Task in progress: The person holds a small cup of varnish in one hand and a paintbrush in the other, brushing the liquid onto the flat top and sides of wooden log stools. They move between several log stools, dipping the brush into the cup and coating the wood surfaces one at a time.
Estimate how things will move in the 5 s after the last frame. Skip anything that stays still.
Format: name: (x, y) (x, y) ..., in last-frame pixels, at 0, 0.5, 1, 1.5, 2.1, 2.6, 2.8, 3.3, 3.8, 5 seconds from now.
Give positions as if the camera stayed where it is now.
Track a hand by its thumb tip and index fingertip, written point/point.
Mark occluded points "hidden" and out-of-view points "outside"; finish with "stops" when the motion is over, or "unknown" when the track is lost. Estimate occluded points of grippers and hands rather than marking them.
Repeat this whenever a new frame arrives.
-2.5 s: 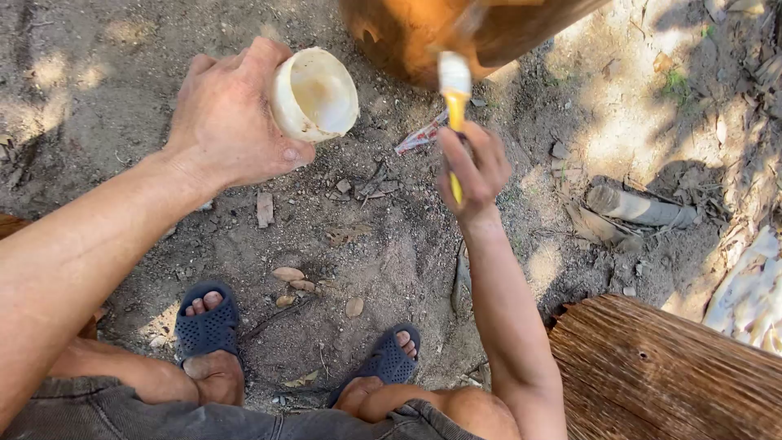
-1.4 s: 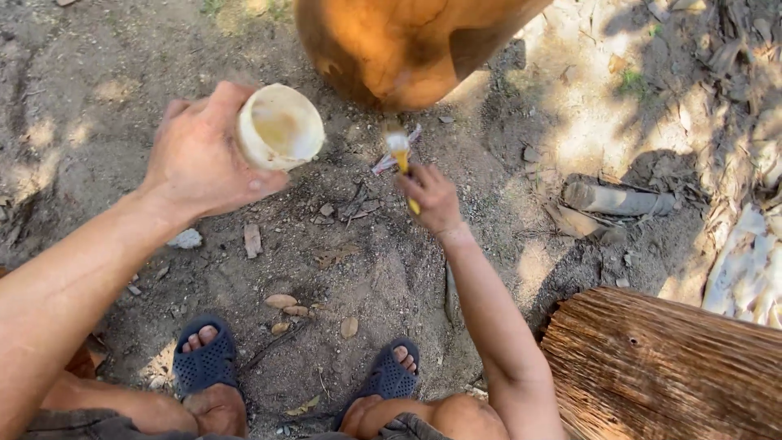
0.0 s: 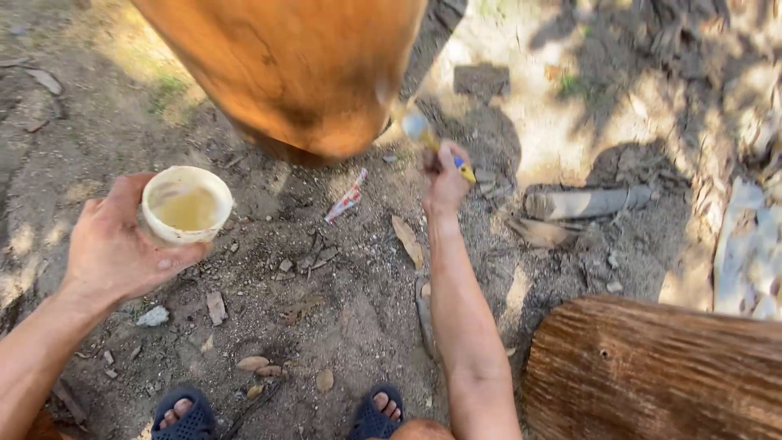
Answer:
small white plastic cup: (187, 207) (132, 153) (36, 89) (69, 103) (135, 119) (105, 138) (122, 245) hidden hidden outside
paintbrush with yellow and blue handle: (434, 143) (278, 186) (351, 165) (241, 167) outside outside (589, 111) outside hidden outside
left hand: (198, 242)/(158, 181) (168, 199)/(95, 131) (101, 130)/(5, 91) (98, 139)/(32, 101) (170, 155)/(115, 113) (142, 169)/(69, 121) (160, 276)/(112, 211) unknown
right hand: (443, 145)/(444, 142) (327, 229)/(319, 219) (344, 195)/(348, 195) (242, 185)/(239, 176) outside outside (621, 116)/(614, 114) outside unknown

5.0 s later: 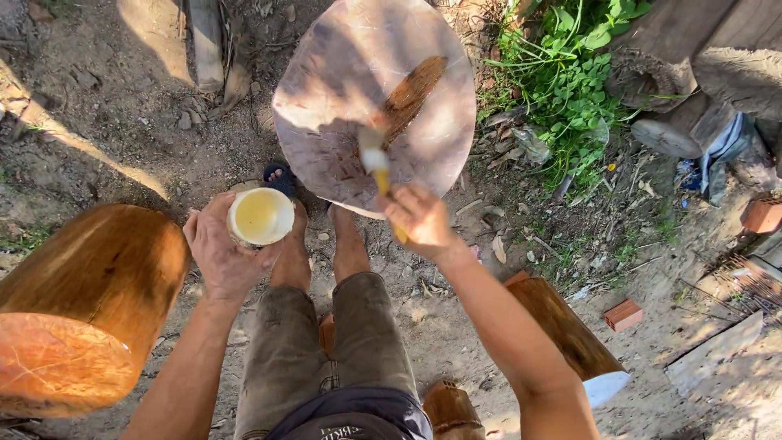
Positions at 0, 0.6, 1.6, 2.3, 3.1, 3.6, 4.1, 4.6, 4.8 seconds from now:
small white plastic cup: (262, 216) (284, 224) (344, 217) (373, 211) (176, 49) (227, 57) (178, 29) outside outside
paintbrush with yellow and blue handle: (381, 180) (399, 209) (479, 111) (432, 237) (475, 114) (424, 103) (348, 46) (350, 83) (309, 135)
left hand: (285, 232)/(231, 197) (305, 241)/(259, 205) (360, 231)/(322, 196) (365, 231)/(361, 185) (196, 85)/outside (241, 88)/(222, 19) (199, 68)/outside (156, 23)/outside (143, 27)/outside
right hand: (397, 207)/(392, 206) (410, 242)/(399, 230) (483, 136)/(478, 131) (428, 250)/(430, 242) (466, 122)/(471, 118) (420, 120)/(421, 119) (347, 75)/(350, 50) (338, 114)/(335, 97) (300, 172)/(297, 144)

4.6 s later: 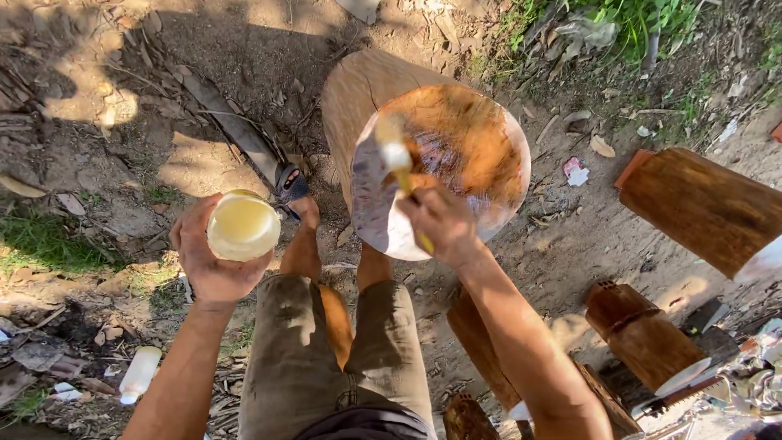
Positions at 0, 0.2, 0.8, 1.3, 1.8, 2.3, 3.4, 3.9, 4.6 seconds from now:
small white plastic cup: (243, 226) (238, 234) (248, 246) (269, 246) (281, 240) (280, 237) (276, 225) (234, 215) (282, 232)
paintbrush with yellow and blue handle: (404, 181) (400, 243) (421, 229) (402, 284) (399, 248) (382, 272) (473, 287) (393, 275) (425, 284)
left hand: (270, 242)/(219, 203) (267, 250)/(216, 213) (276, 256)/(228, 229) (297, 257)/(248, 226) (303, 255)/(262, 218) (300, 256)/(267, 215) (301, 242)/(270, 205) (260, 231)/(220, 202) (288, 251)/(250, 201)
right hand: (410, 209)/(402, 203) (410, 273)/(398, 261) (427, 239)/(410, 235) (415, 295)/(405, 297) (410, 271)/(399, 265) (387, 297)/(381, 284) (462, 293)/(468, 293) (393, 285)/(394, 288) (424, 294)/(423, 299)

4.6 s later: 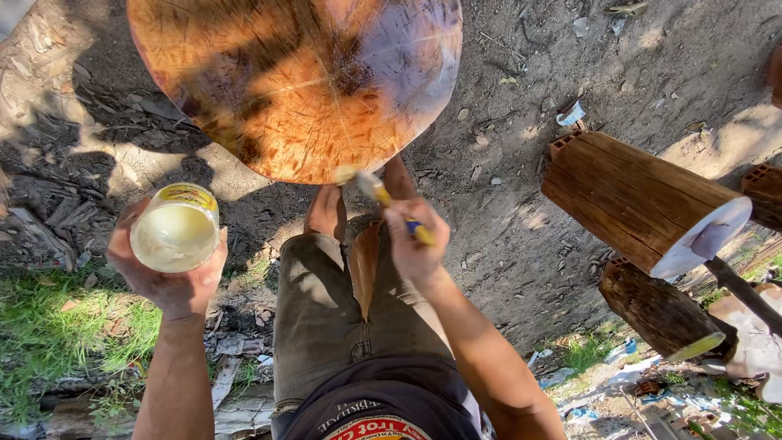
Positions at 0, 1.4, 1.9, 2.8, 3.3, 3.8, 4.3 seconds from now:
small white plastic cup: (176, 229) (243, 207) (229, 215) (207, 229) (216, 224) (246, 229) (278, 257)
paintbrush with yellow and blue handle: (386, 200) (414, 180) (375, 195) (471, 134) (429, 190) outside outside
left hand: (168, 250)/(136, 212) (266, 215)/(204, 190) (254, 210)/(191, 198) (195, 240)/(174, 227) (251, 221)/(189, 222) (281, 225)/(221, 232) (312, 246)/(254, 269)
right hand: (388, 213)/(393, 218) (422, 191)/(429, 192) (388, 227)/(375, 216) (489, 153)/(483, 148) (449, 226)/(434, 214) outside outside

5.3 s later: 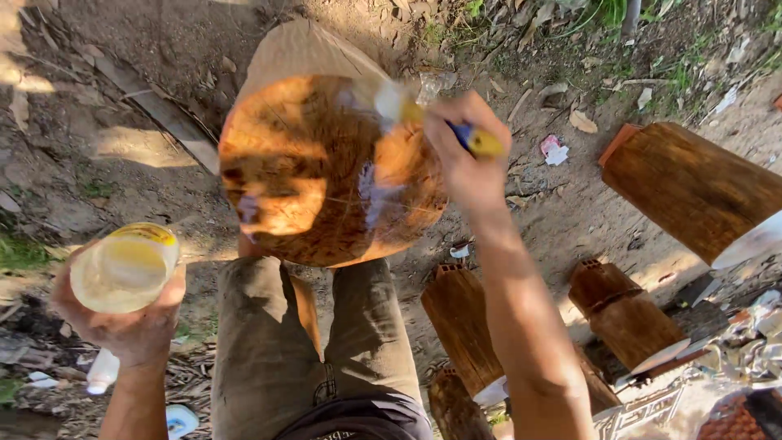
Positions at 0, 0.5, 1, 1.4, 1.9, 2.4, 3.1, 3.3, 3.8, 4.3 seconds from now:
small white plastic cup: (125, 269) (28, 197) (3, 128) outside (40, 175) (98, 236) (126, 254) (123, 254) (138, 255) (108, 266)
paintbrush with yellow and blue handle: (422, 117) (292, 167) (419, 239) (419, 242) (348, 250) (297, 289) (292, 309) (434, 294) (337, 293) (242, 273)
left hand: (178, 262)/(88, 259) (96, 215)/outside (70, 165)/outside (72, 152)/outside (103, 202)/outside (149, 255)/(62, 221) (167, 274)/(92, 241) (165, 266)/(93, 242) (175, 268)/(111, 242) (156, 279)/(70, 257)
right hand: (430, 120)/(433, 125) (280, 207)/(277, 192) (383, 277)/(401, 276) (419, 260)/(418, 257) (345, 289)/(349, 277) (299, 325)/(291, 304) (285, 333)/(294, 339) (416, 308)/(417, 316) (333, 309)/(337, 319) (249, 317)/(237, 299)

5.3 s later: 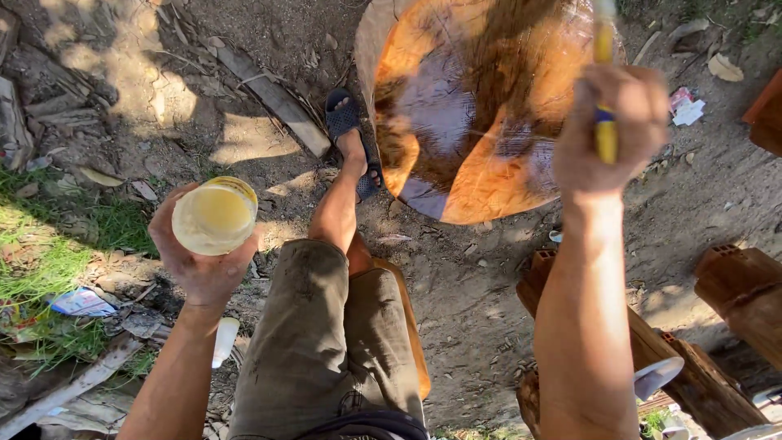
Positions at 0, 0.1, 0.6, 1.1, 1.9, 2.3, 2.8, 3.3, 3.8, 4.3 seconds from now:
small white plastic cup: (215, 216) (204, 223) (122, 162) (13, 47) (189, 106) (199, 87) outside (183, 52) (289, 59) (304, 76)
paintbrush with yellow and blue handle: (604, 67) (478, 71) (402, 203) (309, 164) (584, 101) (557, 203) (574, 196) (377, 223) (394, 214) (367, 257)
left hand: (256, 229)/(183, 201) (248, 232)/(172, 206) (168, 186)/(86, 151) (73, 87)/outside (224, 142)/(160, 72) (235, 128)/(177, 50) (151, 55)/outside (203, 96)/(201, 43) (288, 84)/(287, 33) (300, 90)/(313, 52)
right hand: (587, 89)/(581, 73) (471, 101)/(466, 99) (430, 253)/(398, 215) (274, 199)/(289, 185) (574, 117)/(588, 105) (551, 220)/(556, 205) (559, 204)/(569, 197) (362, 237)/(372, 236) (396, 194)/(395, 203) (363, 267)/(368, 269)

